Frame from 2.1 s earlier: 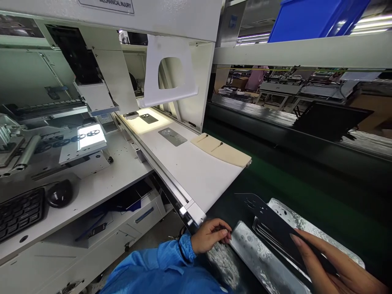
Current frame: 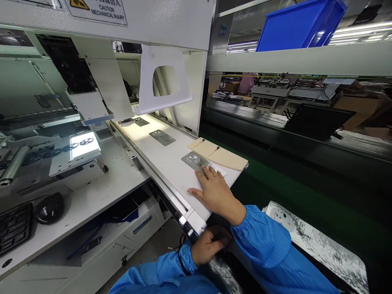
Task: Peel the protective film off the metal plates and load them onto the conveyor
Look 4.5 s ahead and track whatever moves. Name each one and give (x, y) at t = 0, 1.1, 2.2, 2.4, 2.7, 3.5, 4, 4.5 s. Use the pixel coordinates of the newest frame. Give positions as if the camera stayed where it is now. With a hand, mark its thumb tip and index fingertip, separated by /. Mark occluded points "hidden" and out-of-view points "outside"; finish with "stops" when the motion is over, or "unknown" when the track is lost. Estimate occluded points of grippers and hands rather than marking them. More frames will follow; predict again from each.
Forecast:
metal phone back plate: (202, 165) (183, 154) stops
metal phone back plate: hidden (268, 273) (247, 263) (229, 252) (227, 246) (230, 243) (228, 238) (232, 237)
translucent protective film: hidden (268, 273) (247, 263) (229, 252) (227, 246) (232, 237) (227, 227) (234, 230)
left hand: (229, 240)/(231, 241) (255, 281)/(252, 266) (233, 274)/(248, 251) (225, 263)/(237, 242) (226, 259)/(235, 234) (230, 267)/(240, 233) (230, 253)/(238, 235) (230, 253)/(241, 230)
right hand: (187, 188)/(196, 171) outside/(291, 279) (261, 272)/(247, 269) (248, 250)/(238, 250) (242, 241)/(232, 242) (250, 230)/(239, 234) (239, 222)/(234, 228) (248, 220)/(239, 217)

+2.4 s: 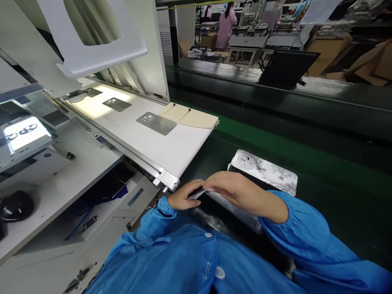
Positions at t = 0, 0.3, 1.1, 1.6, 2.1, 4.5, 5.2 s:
metal phone back plate: (199, 194) (196, 189) (197, 186) (197, 183) (198, 181) stops
translucent protective film: (199, 194) (196, 189) (199, 181) (196, 175) (200, 174) hidden (229, 181)
left hand: (201, 203)/(210, 186) (201, 200)/(209, 181) (203, 204)/(212, 179) (203, 195)/(211, 181) (202, 195)/(213, 176) (206, 193)/(213, 185) (205, 194)/(210, 187)
right hand: (212, 187)/(204, 190) (205, 182)/(198, 185) (210, 172)/(201, 177) (205, 169)/(201, 174) (209, 164)/(201, 163) unknown

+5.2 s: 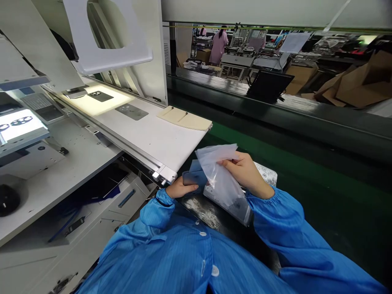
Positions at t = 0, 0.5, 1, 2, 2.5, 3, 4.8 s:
metal phone back plate: (265, 173) (265, 173) (265, 173) (265, 173) (265, 173) (265, 173) (248, 166)
metal phone back plate: (195, 177) (197, 179) (198, 177) (187, 185) (187, 185) (187, 185) (192, 186)
left hand: (200, 188)/(204, 184) (202, 187)/(210, 182) (201, 190)/(208, 179) (195, 196)/(196, 192) unknown
right hand: (218, 160)/(216, 161) (227, 159)/(216, 160) (225, 154)/(217, 157) unknown

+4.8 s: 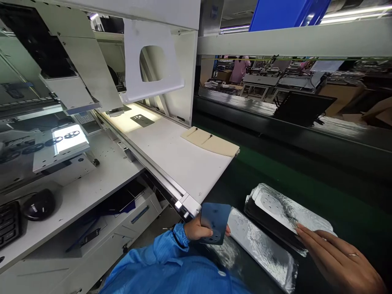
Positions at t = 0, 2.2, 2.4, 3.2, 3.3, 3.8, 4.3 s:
metal phone back plate: (291, 212) (180, 141) (176, 139) (178, 138) stops
metal phone back plate: (215, 222) hidden hidden (214, 223) (214, 224) (214, 224) (256, 240)
right hand: (313, 244)/(304, 233) (171, 163)/(178, 151) (170, 162)/(177, 149) (171, 160)/(177, 149) (170, 159)/(176, 148) (196, 168)/(194, 167) (259, 261)/(230, 257)

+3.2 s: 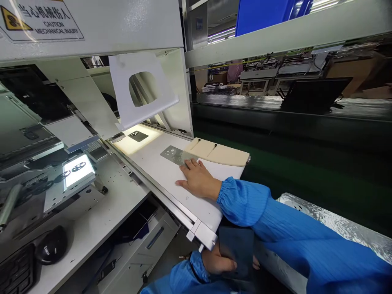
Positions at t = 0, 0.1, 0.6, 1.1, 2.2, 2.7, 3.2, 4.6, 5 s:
metal phone back plate: (179, 156) (178, 155) (152, 146) stops
metal phone back plate: (236, 252) (236, 253) (236, 254) (305, 292) (333, 229) (304, 215) (273, 200) (198, 167) (198, 166)
right hand: (175, 181)/(180, 166) (174, 180)/(180, 165) (202, 191)/(200, 189) outside (356, 258)/(330, 229) unknown

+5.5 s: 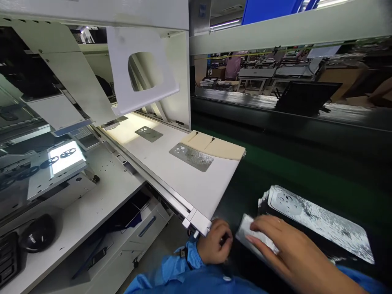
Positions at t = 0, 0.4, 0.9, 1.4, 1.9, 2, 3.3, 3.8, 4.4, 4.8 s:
film-wrapped metal plates: (260, 239) (264, 252) (261, 250) (267, 259) (244, 268) (238, 254) (232, 233) (230, 229) (229, 223) (232, 219)
left hand: (231, 239)/(232, 240) (258, 267)/(253, 240) (264, 267)/(259, 252) (268, 272)/(262, 255) (257, 288)/(274, 266) (247, 278)/(264, 254) (246, 280)/(254, 240) (247, 278)/(253, 237) (246, 269)/(253, 234) (243, 245)/(245, 231)
right hand: (253, 235)/(248, 232) (290, 291)/(291, 253) (295, 293)/(299, 259) outside/(311, 283) outside (280, 277)/(262, 271) (265, 235)/(253, 239) (266, 234)/(254, 236) (265, 228)/(256, 235) (250, 225)/(255, 231)

